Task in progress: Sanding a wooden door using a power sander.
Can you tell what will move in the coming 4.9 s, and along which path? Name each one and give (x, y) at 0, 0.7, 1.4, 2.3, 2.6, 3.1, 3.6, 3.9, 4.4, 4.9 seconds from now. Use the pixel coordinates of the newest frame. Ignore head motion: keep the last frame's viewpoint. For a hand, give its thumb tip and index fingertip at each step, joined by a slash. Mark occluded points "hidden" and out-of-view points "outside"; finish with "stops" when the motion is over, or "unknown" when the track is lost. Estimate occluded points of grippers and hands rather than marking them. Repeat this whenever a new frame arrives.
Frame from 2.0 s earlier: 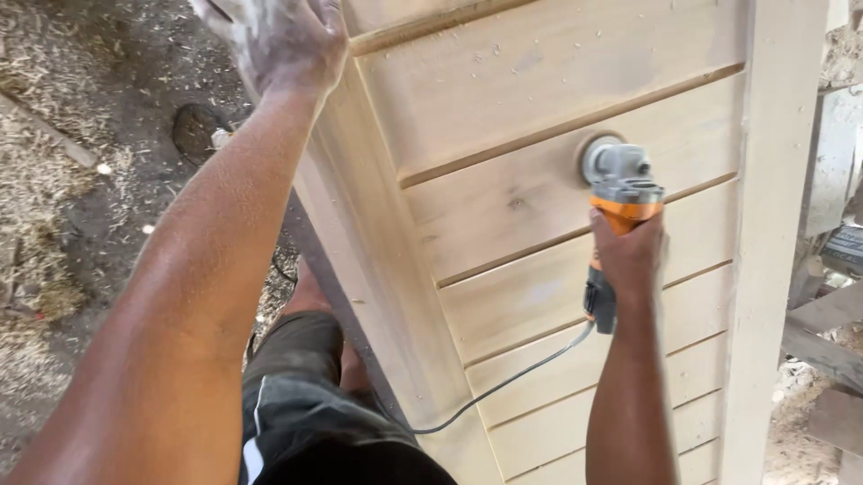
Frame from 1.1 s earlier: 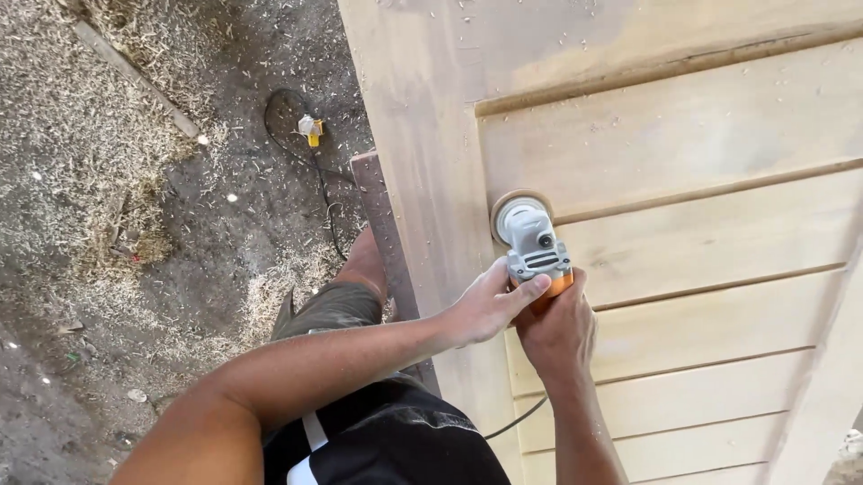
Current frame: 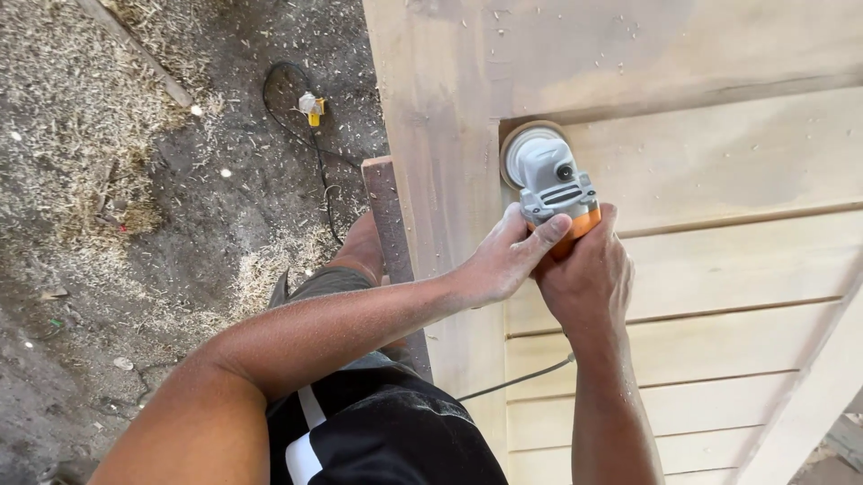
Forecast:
orange and gray corded power sander: (558, 199) (554, 236) (552, 272) (599, 186) (672, 179) (791, 167) outside outside outside outside
left hand: (561, 219)/(557, 221) (557, 273)/(553, 256) (553, 306)/(559, 282) (606, 219)/(606, 196) (683, 205)/(679, 190) (813, 187)/(800, 183) outside outside outside outside/(862, 256)
right hand: (527, 231)/(582, 223) (532, 264)/(580, 253) (533, 298)/(578, 288) (582, 216)/(633, 200) (644, 210)/(698, 192) (754, 199)/(809, 185) outside outside outside (837, 250)/outside

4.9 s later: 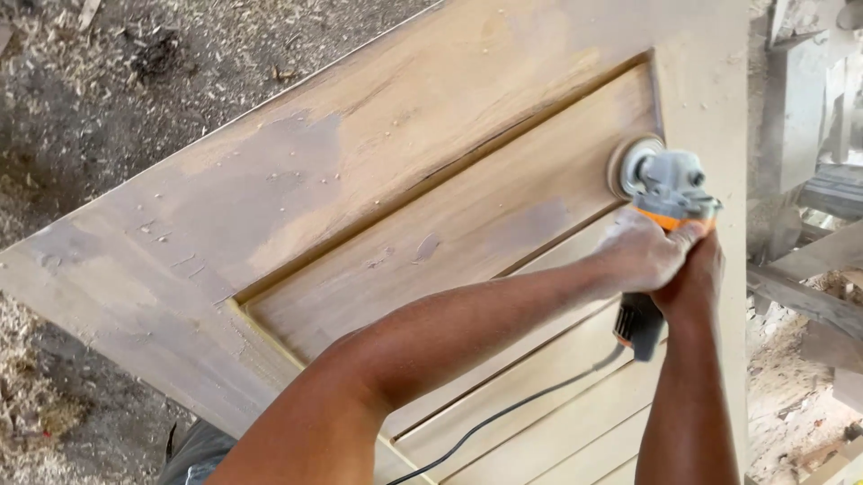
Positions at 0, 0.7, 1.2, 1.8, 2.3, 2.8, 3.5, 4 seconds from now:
orange and gray corded power sander: (673, 201) (668, 200) (639, 234) (666, 209) (626, 167) (549, 197) (353, 333) (497, 258)
left hand: (705, 222)/(656, 235) (697, 225)/(676, 238) (666, 258)/(663, 254) (698, 227)/(671, 249) (653, 180)/(628, 185) (555, 223)/(542, 215) (359, 370)/(374, 320) (501, 294)/(507, 261)
right hand: (635, 237)/(678, 210) (635, 235)/(676, 215) (660, 252)/(632, 243) (638, 242)/(667, 230) (606, 203)/(638, 185) (531, 231)/(569, 207) (364, 364)/(390, 325) (490, 290)/(528, 257)

